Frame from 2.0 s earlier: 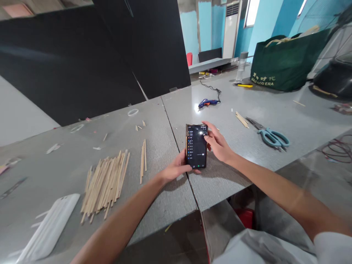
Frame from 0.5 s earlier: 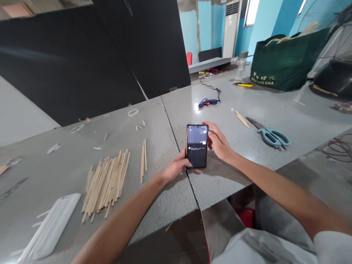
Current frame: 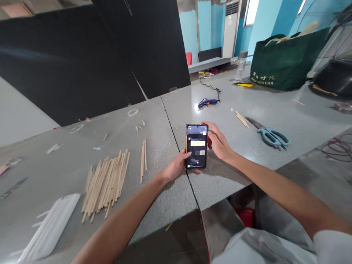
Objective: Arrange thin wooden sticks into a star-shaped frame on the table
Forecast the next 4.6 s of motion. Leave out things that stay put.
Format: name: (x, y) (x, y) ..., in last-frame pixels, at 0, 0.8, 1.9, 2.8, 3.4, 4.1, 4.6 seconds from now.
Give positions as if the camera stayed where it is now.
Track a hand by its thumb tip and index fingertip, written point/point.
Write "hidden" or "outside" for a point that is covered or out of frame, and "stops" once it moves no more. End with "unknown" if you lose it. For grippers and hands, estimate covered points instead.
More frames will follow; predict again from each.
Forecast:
left hand: (192, 153)/(199, 147) (190, 169)/(199, 148) (199, 166)/(199, 148) (196, 163)/(198, 151) (192, 163)/(197, 150) (192, 159)/(198, 148) (189, 162)/(198, 148)
right hand: (206, 130)/(200, 124) (201, 135)/(199, 123) (203, 132)/(199, 124) (200, 139)/(199, 124) (200, 140)/(198, 123) (199, 141)/(199, 122) (196, 147)/(199, 120)

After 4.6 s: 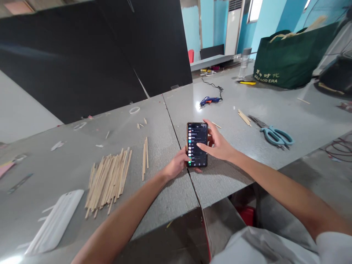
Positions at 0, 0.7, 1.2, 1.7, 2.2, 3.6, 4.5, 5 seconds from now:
black smartphone: (197, 144) (200, 143) (203, 135) (216, 124) (215, 130) (192, 125) (187, 127) (187, 127)
short thin wooden stick: (217, 125) (217, 125) (217, 125) (217, 125) (217, 125) (217, 125) (210, 129) (209, 131)
left hand: (191, 160)/(199, 147) (191, 162)/(198, 148) (193, 146)/(197, 139) (208, 136)/(210, 124) (209, 145)/(213, 132) (186, 130)/(192, 123) (181, 126)/(186, 124) (180, 126)/(185, 123)
right hand: (197, 145)/(201, 119) (200, 139)/(196, 120) (203, 130)/(198, 116) (210, 121)/(205, 110) (215, 122)/(207, 117) (231, 104)/(229, 102) (213, 133)/(206, 123) (209, 138)/(203, 124)

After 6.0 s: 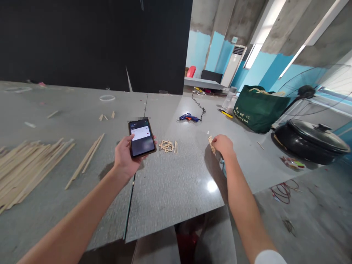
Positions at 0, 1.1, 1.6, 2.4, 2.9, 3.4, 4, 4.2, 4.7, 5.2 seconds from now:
black smartphone: (141, 138) (141, 135) (146, 141) (136, 147) (130, 147) (130, 147) (130, 147) (130, 147) (130, 147) (134, 147)
short thin wooden stick: (177, 147) (177, 147) (177, 146) (183, 140) (167, 155) (166, 159) (165, 159) (165, 159) (165, 160) (188, 141)
short thin wooden stick: (175, 147) (175, 147) (175, 146) (182, 144) (165, 156) (165, 159) (164, 160) (164, 160) (164, 161) (185, 144)
left hand: (137, 136)/(147, 131) (136, 134)/(147, 129) (145, 134)/(155, 137) (137, 138)/(141, 139) (169, 147)/(168, 155) (171, 149)/(166, 160) (170, 148)/(162, 161) (170, 148)/(163, 160) (170, 149)/(167, 159) (128, 140)/(119, 145)
right hand: (215, 145)/(212, 144) (200, 133)/(199, 130) (178, 150)/(179, 143) (192, 146)/(189, 145) (165, 157)/(165, 157) (164, 159)/(165, 165) (164, 162)/(167, 168) (164, 162)/(167, 169) (163, 163)/(168, 169) (190, 146)/(191, 151)

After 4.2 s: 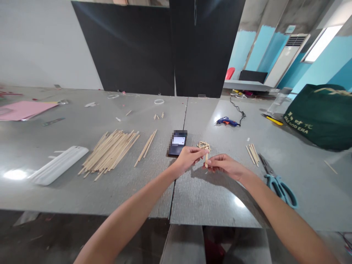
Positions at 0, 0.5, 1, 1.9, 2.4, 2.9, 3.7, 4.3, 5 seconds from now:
black smartphone: (178, 144) (178, 144) (178, 143) (185, 146) (190, 148) (213, 147) (215, 150) (212, 151) (218, 157)
short thin wooden stick: (207, 160) (207, 161) (226, 146) (227, 148) (227, 150) hidden hidden hidden hidden
short thin wooden stick: (206, 160) (206, 161) (222, 148) (221, 150) (221, 152) hidden hidden hidden hidden
left hand: (212, 150)/(203, 160) (211, 151)/(206, 159) (173, 137)/(166, 140) unknown
right hand: (205, 162)/(205, 169) (204, 163)/(206, 170) (227, 151)/(228, 156) (211, 149)/(209, 147) (204, 152)/(201, 153) unknown

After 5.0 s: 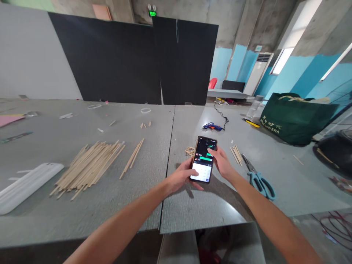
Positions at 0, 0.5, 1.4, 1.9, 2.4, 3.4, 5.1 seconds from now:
black smartphone: (203, 159) (203, 161) (203, 161) (201, 158) (195, 151) stops
left hand: (199, 175)/(204, 161) (200, 176)/(205, 162) (196, 166)/(204, 156) (199, 166)/(203, 158) (191, 158)/(197, 149) (191, 159)/(197, 152) (188, 152)/(199, 154)
right hand: (206, 150)/(204, 149) (210, 145)/(203, 146) (216, 143)/(210, 141) (214, 145)/(209, 134) (194, 170)/(200, 138) (199, 162)/(201, 138) (203, 154)/(202, 138)

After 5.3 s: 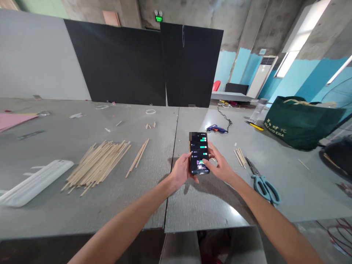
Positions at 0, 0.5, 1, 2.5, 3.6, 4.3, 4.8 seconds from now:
black smartphone: (199, 153) (205, 159) (206, 160) (200, 153) stops
left hand: (192, 153)/(203, 154) (198, 158)/(210, 160) (198, 159)/(210, 162) (193, 154)/(205, 156) (194, 161)/(201, 154) (195, 161)/(201, 154) (198, 159)/(201, 155)
right hand: (204, 159)/(206, 140) (213, 150)/(213, 136) (216, 147)/(212, 139) (200, 171)/(201, 147) (204, 164)/(199, 148) (202, 163)/(199, 151) (203, 162)/(198, 152)

